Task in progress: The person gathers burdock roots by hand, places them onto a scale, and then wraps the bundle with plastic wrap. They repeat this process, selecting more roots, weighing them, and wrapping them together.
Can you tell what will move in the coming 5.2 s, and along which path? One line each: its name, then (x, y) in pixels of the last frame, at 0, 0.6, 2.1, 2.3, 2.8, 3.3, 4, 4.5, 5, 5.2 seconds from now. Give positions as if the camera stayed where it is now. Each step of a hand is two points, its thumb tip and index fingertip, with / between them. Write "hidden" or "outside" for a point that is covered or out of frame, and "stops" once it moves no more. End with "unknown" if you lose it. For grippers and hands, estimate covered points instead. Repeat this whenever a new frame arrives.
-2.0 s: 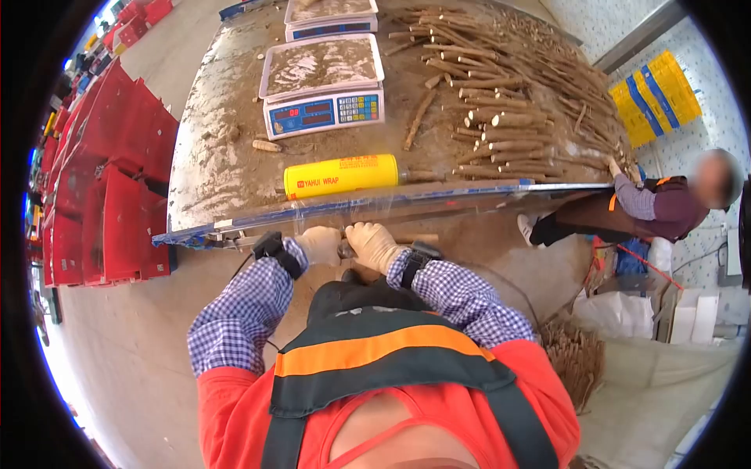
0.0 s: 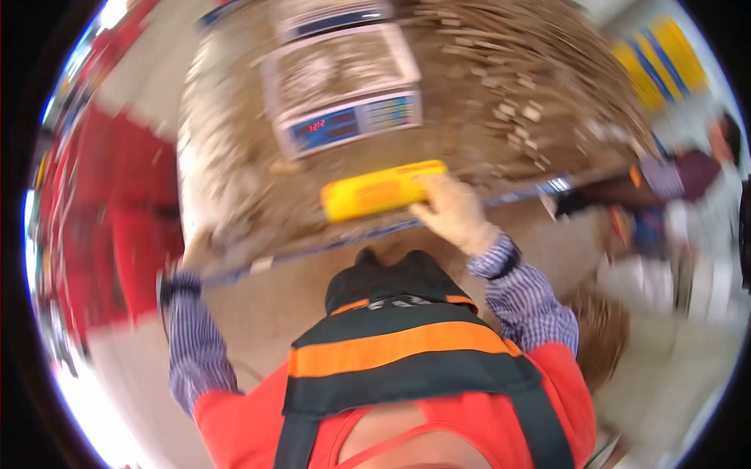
bundle of burdock roots: hidden hidden (330, 55) (315, 67) (314, 77) (314, 77) (320, 63) (318, 76) (319, 76) (330, 93)
left hand: (234, 191)/(260, 192) (495, 115)/(492, 106) (337, 64)/(331, 63) (313, 71)/(308, 78) (260, 82)/(256, 63) (256, 66)/(255, 74) (317, 53)/(312, 48) (319, 73)/(317, 69) (295, 53)/(320, 48) (330, 73)/(334, 75)
right hand: (418, 206)/(422, 179) (562, 130)/(576, 129) (442, 117)/(461, 93) (437, 96)/(455, 78) (380, 54)/(398, 50) (403, 86)/(411, 76) (321, 70)/(334, 59) (320, 67)/(326, 56) (299, 80)/(313, 63) (319, 118)/(324, 76)

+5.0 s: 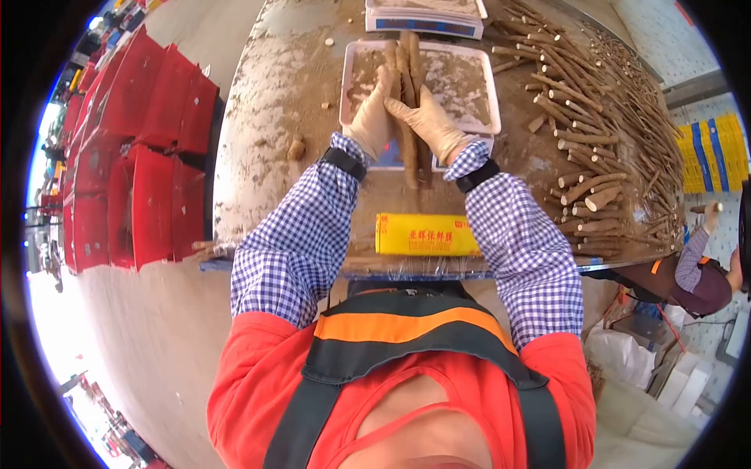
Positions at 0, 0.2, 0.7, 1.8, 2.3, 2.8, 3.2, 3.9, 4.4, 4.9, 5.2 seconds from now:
bundle of burdock roots: (407, 103) (417, 135) (478, 251) (445, 316) (433, 310) (434, 312) (439, 311) (434, 309) (446, 329) (320, 288) (256, 212)
left hand: (389, 69)/(417, 71) (425, 111)/(427, 112) (481, 262)/(468, 230) (429, 329)/(437, 309) (422, 328)/(425, 304) (426, 330)/(427, 304) (429, 320)/(431, 294) (438, 306)/(443, 285) (457, 352)/(472, 319) (273, 300)/(267, 264) (247, 231)/(244, 202)
right hand: (385, 103)/(401, 80) (402, 166)/(416, 111) (474, 277)/(477, 242) (452, 329)/(442, 302) (437, 318)/(442, 306) (441, 331)/(446, 312) (448, 334)/(447, 302) (442, 300)/(441, 295) (460, 334)/(464, 321) (370, 280)/(364, 273) (335, 227)/(318, 184)

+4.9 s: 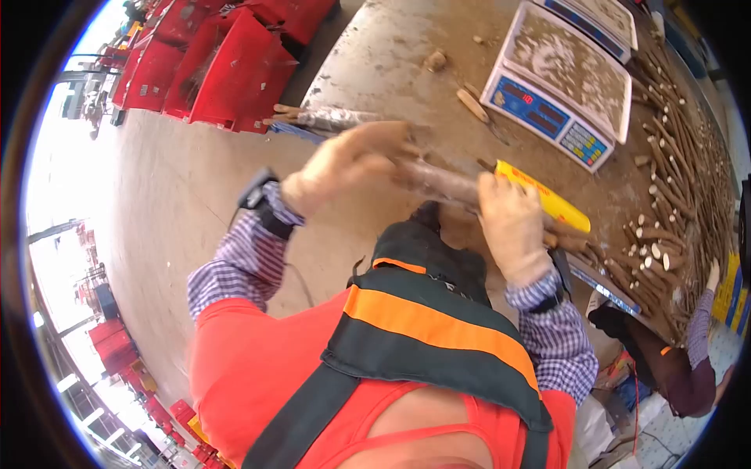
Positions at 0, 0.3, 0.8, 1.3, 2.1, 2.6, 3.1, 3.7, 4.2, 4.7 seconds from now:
bundle of burdock roots: (440, 182) (377, 91) (365, 111) hidden hidden hidden hidden hidden hidden (352, 92)
bundle of burdock roots: hidden hidden hidden (674, 268) (570, 56) (603, 106) (603, 106) (603, 106) (604, 95) (575, 81)
left hand: (390, 164)/(397, 128) (361, 104)/(371, 76) (355, 110)/(355, 93) (677, 276)/(675, 255) (546, 64)/(542, 49) (618, 268)/(621, 248) (644, 227)/(646, 212) (667, 200)/(660, 177) (595, 92)/(589, 66) (562, 72)/(560, 41)
right hand: (490, 200)/(491, 190) (491, 129)/(506, 78) (601, 292)/(612, 286) (672, 276)/(673, 287) (659, 279)/(658, 283) (660, 290)/(653, 289) (657, 291)/(654, 288) (655, 292)/(652, 290) (659, 295)/(662, 297) (662, 246)/(672, 248)

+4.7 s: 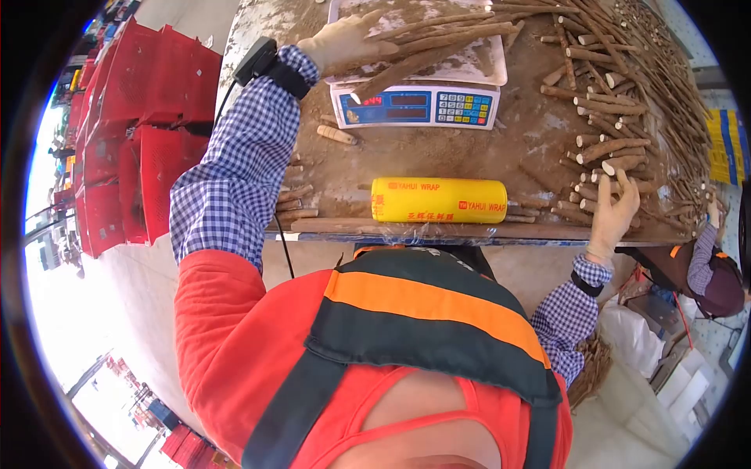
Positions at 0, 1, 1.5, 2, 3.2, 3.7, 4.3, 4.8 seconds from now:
bundle of burdock roots: (417, 49) (410, 49) (410, 49) (410, 49) (492, 195) (561, 244) (391, 295) (419, 300)
single thin burdock root: hidden (595, 70) (550, 147) (544, 133) stops
left hand: (388, 54)/(378, 18) (292, 46)/(287, 40) (312, 50)/(318, 27) (363, 58)/(328, 26) (497, 190)/(485, 146) (402, 217)/(373, 214) (391, 298)/(401, 284) (408, 302)/(407, 275)
right hand: (604, 177)/(621, 171) (590, 70)/(583, 57) (536, 152)/(533, 146) (446, 69)/(472, 55) (500, 163)/(469, 152) (536, 246)/(540, 217) (422, 266)/(411, 244) (433, 293)/(429, 274)

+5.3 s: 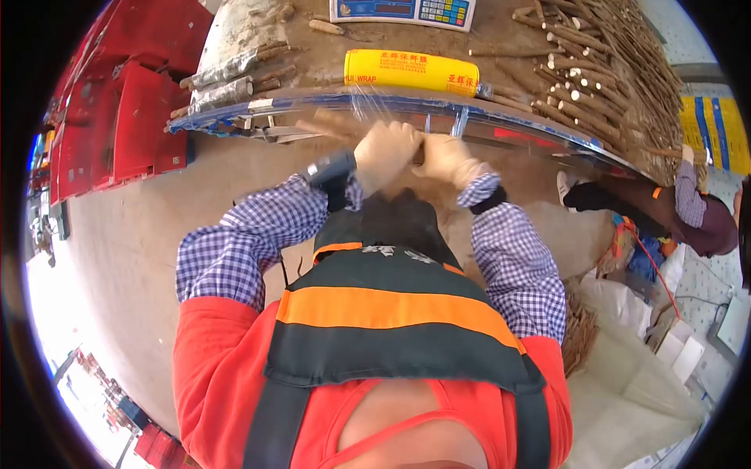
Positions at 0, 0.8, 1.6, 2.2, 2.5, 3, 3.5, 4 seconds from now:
bundle of burdock roots: (405, 148) (409, 146) (402, 187) (227, 33) (225, 71) (213, 65) stops
bundle of burdock roots: hidden hidden hidden hidden hidden hidden (587, 39) outside
left hand: (407, 161)/(402, 143) (398, 161)/(402, 137) (414, 134)/(422, 106) (238, 42)/(241, 29) (224, 63)/(223, 54) (509, 62)/(509, 50) (546, 24)/(547, 20) outside/(535, 2)
right hand: (417, 160)/(423, 141) (418, 155)/(425, 132) (423, 207)/(423, 195) (446, 42)/(459, 13) (506, 80)/(512, 76) (591, 47)/(588, 32) (623, 72)/(622, 63) (586, 31)/(585, 27)

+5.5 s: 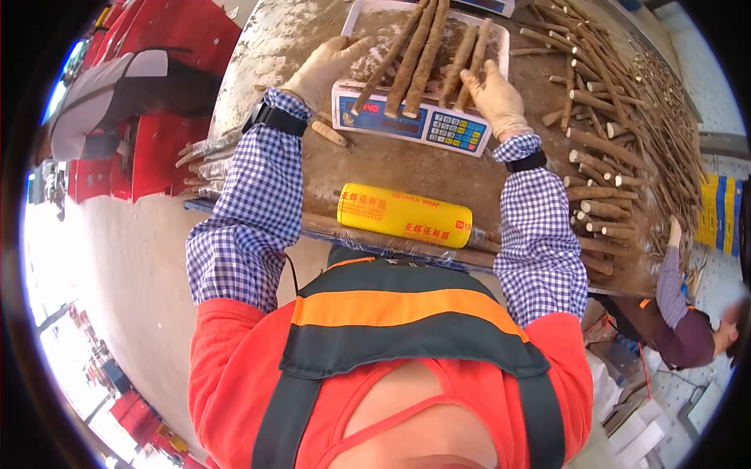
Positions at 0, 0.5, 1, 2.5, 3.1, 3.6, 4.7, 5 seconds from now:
yellow plastic wrap roll: (405, 216) (405, 216) (405, 216) (395, 224) (397, 222) (399, 223) (394, 232) (394, 232)
bundle of burdock roots: (432, 61) (423, 61) (434, 74) (383, 288) (391, 293) (389, 284) (381, 315) (388, 306)
left hand: (366, 45)/(361, 48) (415, 41)/(423, 45) (438, 59)/(451, 73) (385, 298)/(385, 282) (378, 311)/(381, 286) (376, 297)/(388, 277) (382, 273)/(397, 253) (382, 325)/(400, 287)
right hand: (463, 72)/(492, 63) (439, 60)/(453, 66) (423, 83)/(430, 78) (401, 312)/(384, 281) (390, 307)/(400, 285) (392, 291)/(402, 278) (397, 330)/(401, 312) (388, 312)/(382, 292)

